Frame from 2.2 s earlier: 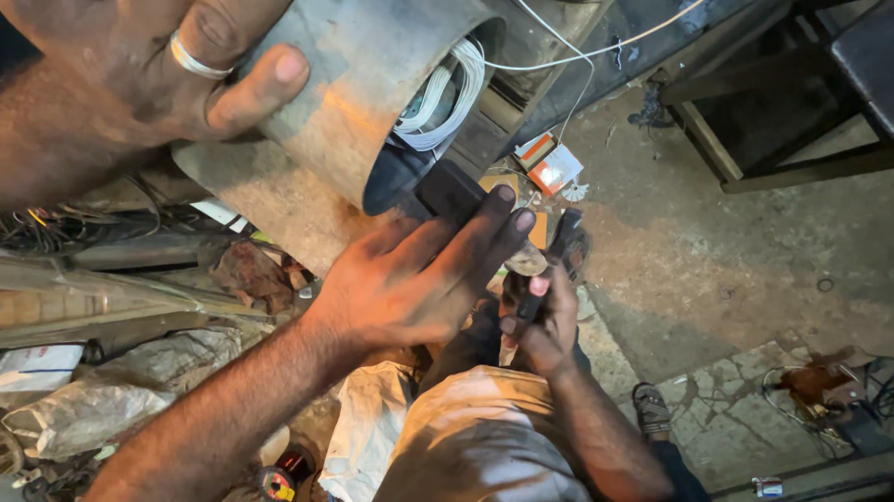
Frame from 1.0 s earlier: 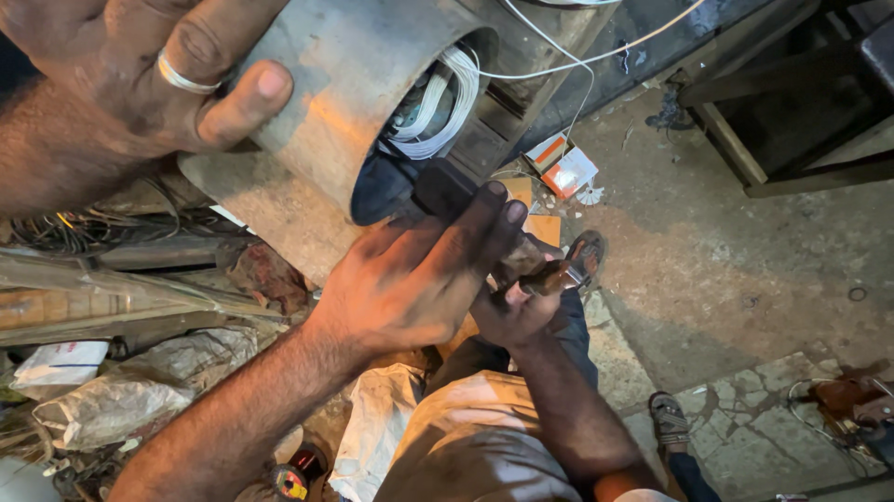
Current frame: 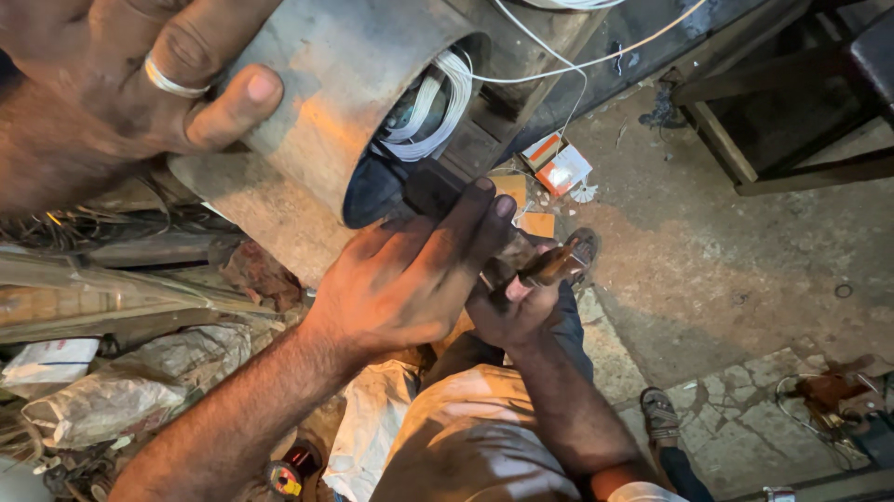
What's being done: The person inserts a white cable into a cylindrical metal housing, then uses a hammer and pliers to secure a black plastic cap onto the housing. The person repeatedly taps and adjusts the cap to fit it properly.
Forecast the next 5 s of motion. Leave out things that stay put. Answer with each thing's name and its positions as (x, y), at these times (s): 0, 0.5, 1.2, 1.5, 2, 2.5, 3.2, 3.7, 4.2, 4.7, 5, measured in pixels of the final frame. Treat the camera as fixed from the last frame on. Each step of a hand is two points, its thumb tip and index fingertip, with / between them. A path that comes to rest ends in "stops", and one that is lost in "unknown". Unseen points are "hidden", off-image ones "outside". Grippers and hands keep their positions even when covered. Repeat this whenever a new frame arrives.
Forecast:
red-and-black handled pliers: (545, 268) (544, 271) (568, 285) (540, 267) (563, 271) (578, 274) (544, 250) (546, 261) (558, 272) (540, 257) (531, 254)
black block tool with pale stub end: (461, 208) (460, 206) (457, 202) (454, 199) (454, 197) (453, 195) (452, 190) (451, 190) (448, 188) (444, 184) (441, 183)
left hand: (453, 256)/(497, 196) (452, 257)/(490, 193) (459, 244)/(486, 186) (448, 254)/(484, 186) (452, 242)/(481, 179) (451, 238)/(478, 179) (455, 243)/(479, 174) (452, 237)/(479, 172) (456, 225)/(472, 170) (450, 224)/(468, 165) (445, 226)/(465, 165)
right hand: (481, 279)/(513, 246) (494, 275)/(514, 229) (483, 266)/(513, 224) (512, 240)/(489, 230) (481, 259)/(497, 237) (510, 256)/(506, 242) (529, 231)/(466, 193) (546, 232)/(493, 201) (503, 241)/(490, 183) (495, 237)/(475, 187) (504, 240)/(472, 192)

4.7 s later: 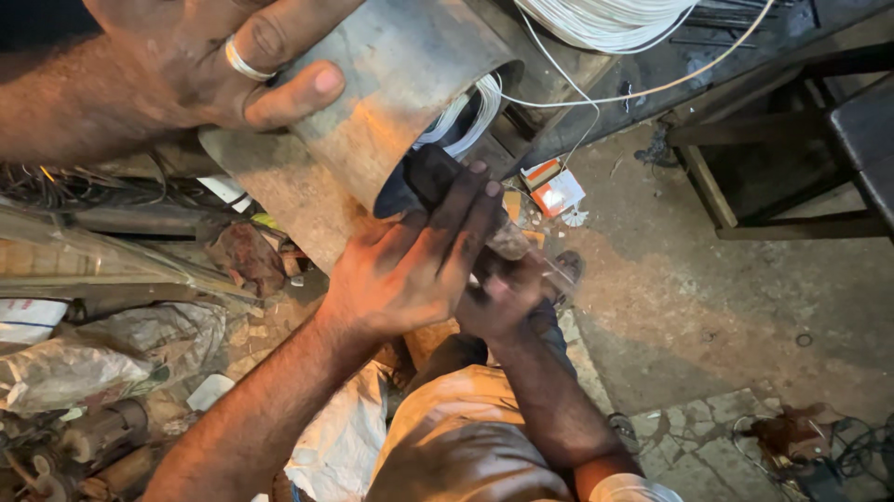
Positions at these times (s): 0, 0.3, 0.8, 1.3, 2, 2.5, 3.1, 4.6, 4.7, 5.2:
red-and-black handled pliers: (534, 273) (526, 270) (543, 281) (568, 275) (534, 289) (504, 277) (495, 271) (638, 359) (654, 371) outside
black block tool with pale stub end: (458, 195) (455, 193) (452, 192) (474, 215) (456, 200) (453, 196) (448, 194) (570, 431) (587, 455) outside
left hand: (459, 232)/(483, 181) (453, 233)/(481, 180) (450, 233)/(478, 181) (473, 242)/(510, 196) (461, 228)/(484, 185) (456, 233)/(477, 183) (449, 218)/(468, 173) (552, 439)/(598, 440) (549, 430)/(598, 425) (620, 302)/(639, 266)
right hand: (495, 250)/(481, 201) (503, 254)/(478, 205) (481, 260)/(480, 206) (517, 271)/(520, 243) (472, 284)/(508, 272) (459, 273)/(483, 258) (450, 277)/(480, 247) (608, 382)/(603, 339) (612, 395)/(607, 346) outside

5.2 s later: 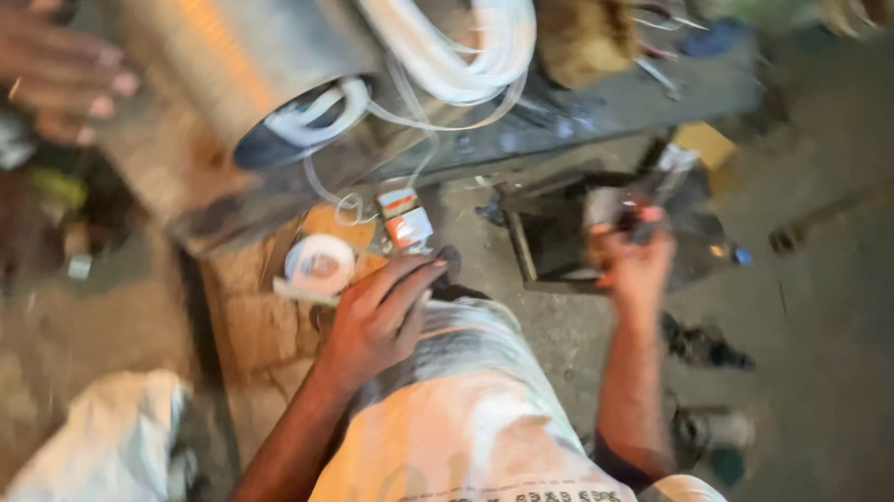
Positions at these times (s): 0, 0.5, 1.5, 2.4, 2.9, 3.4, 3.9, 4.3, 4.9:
red-and-black handled pliers: (645, 212) (655, 40) (668, 44) stops
black block tool with pale stub end: (605, 216) (648, 88) (651, 74) stops
cylindrical metal housing: (258, 63) (258, 63) (258, 63) (250, 157) (245, 157) (257, 156) (270, 157) (282, 157) (271, 146)
left hand: (422, 295)/(436, 266) (400, 313)/(401, 282) (235, 227)/(187, 201) (252, 178)/(205, 127) (241, 183)/(193, 138) (247, 178)/(175, 133) (227, 169)/(176, 136) (241, 171)/(206, 138) (238, 159)/(171, 120)
right hand: (602, 232)/(626, 210) (641, 63)/(662, 17) (649, 161)/(653, 154) (284, 176)/(283, 151) unknown

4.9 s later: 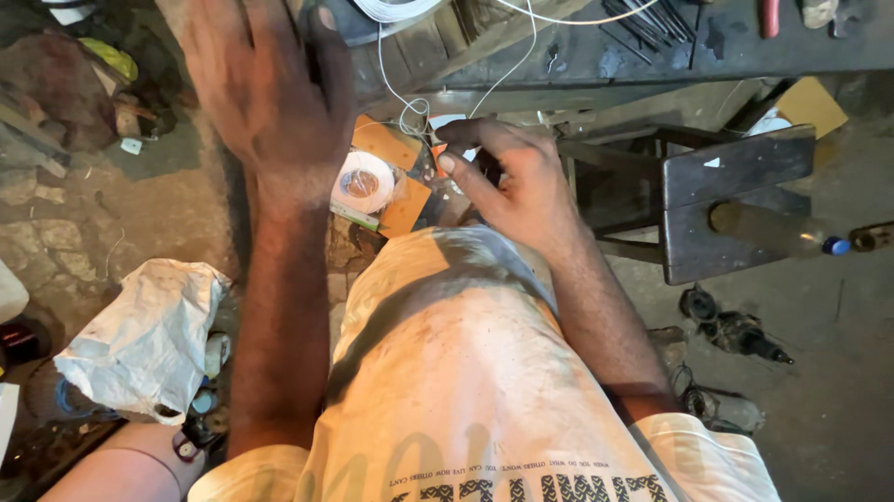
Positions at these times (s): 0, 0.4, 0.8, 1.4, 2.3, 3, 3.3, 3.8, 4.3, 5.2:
cylindrical metal housing: (356, 14) outside outside outside outside stops
left hand: (317, 26)/outside (308, 37)/outside (297, 20)/outside (296, 25)/outside (309, 6)/outside (316, 2)/outside (328, 15)/outside (350, 6)/outside (338, 10)/outside (319, 2)/outside
right hand: (449, 161)/(449, 135) (449, 159)/(458, 132) (451, 170)/(466, 140) (503, 202)/(516, 184) (508, 202)/(519, 183) (523, 208)/(524, 177) (484, 225)/(489, 192) (393, 260)/(407, 229) (352, 283)/(370, 265) (366, 281)/(383, 262)

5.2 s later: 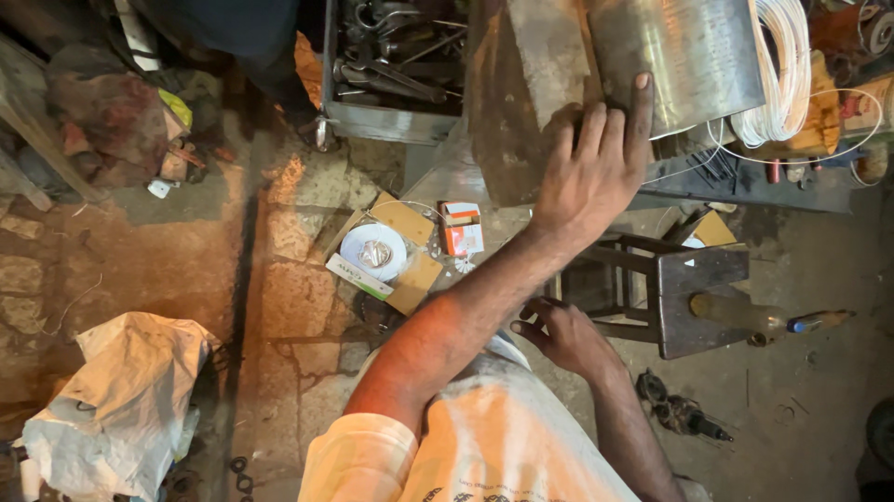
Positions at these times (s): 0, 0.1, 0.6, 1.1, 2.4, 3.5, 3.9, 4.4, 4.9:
left hand: (626, 130)/(636, 78) (627, 136)/(636, 79) (626, 131)/(636, 82) (631, 141)/(646, 82) (621, 123)/(606, 76) (611, 125)/(571, 97) (618, 121)/(580, 95) (624, 126)/(590, 86) (620, 131)/(595, 82)
right hand: (516, 328)/(524, 314) (520, 327)/(524, 308) (528, 326)/(528, 301) (560, 310)/(560, 288) outside outside outside outside unknown

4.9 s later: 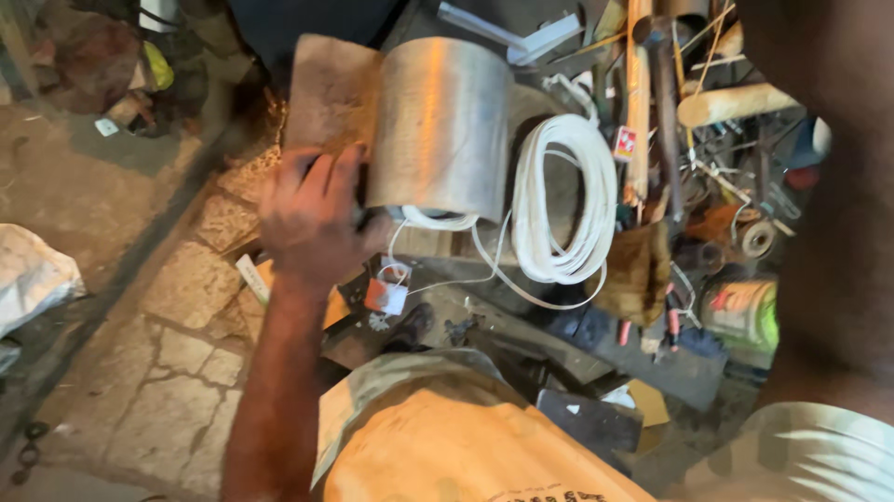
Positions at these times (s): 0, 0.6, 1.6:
left hand: (387, 208)/(353, 145) (367, 230)/(353, 195) (360, 192)/(346, 160)

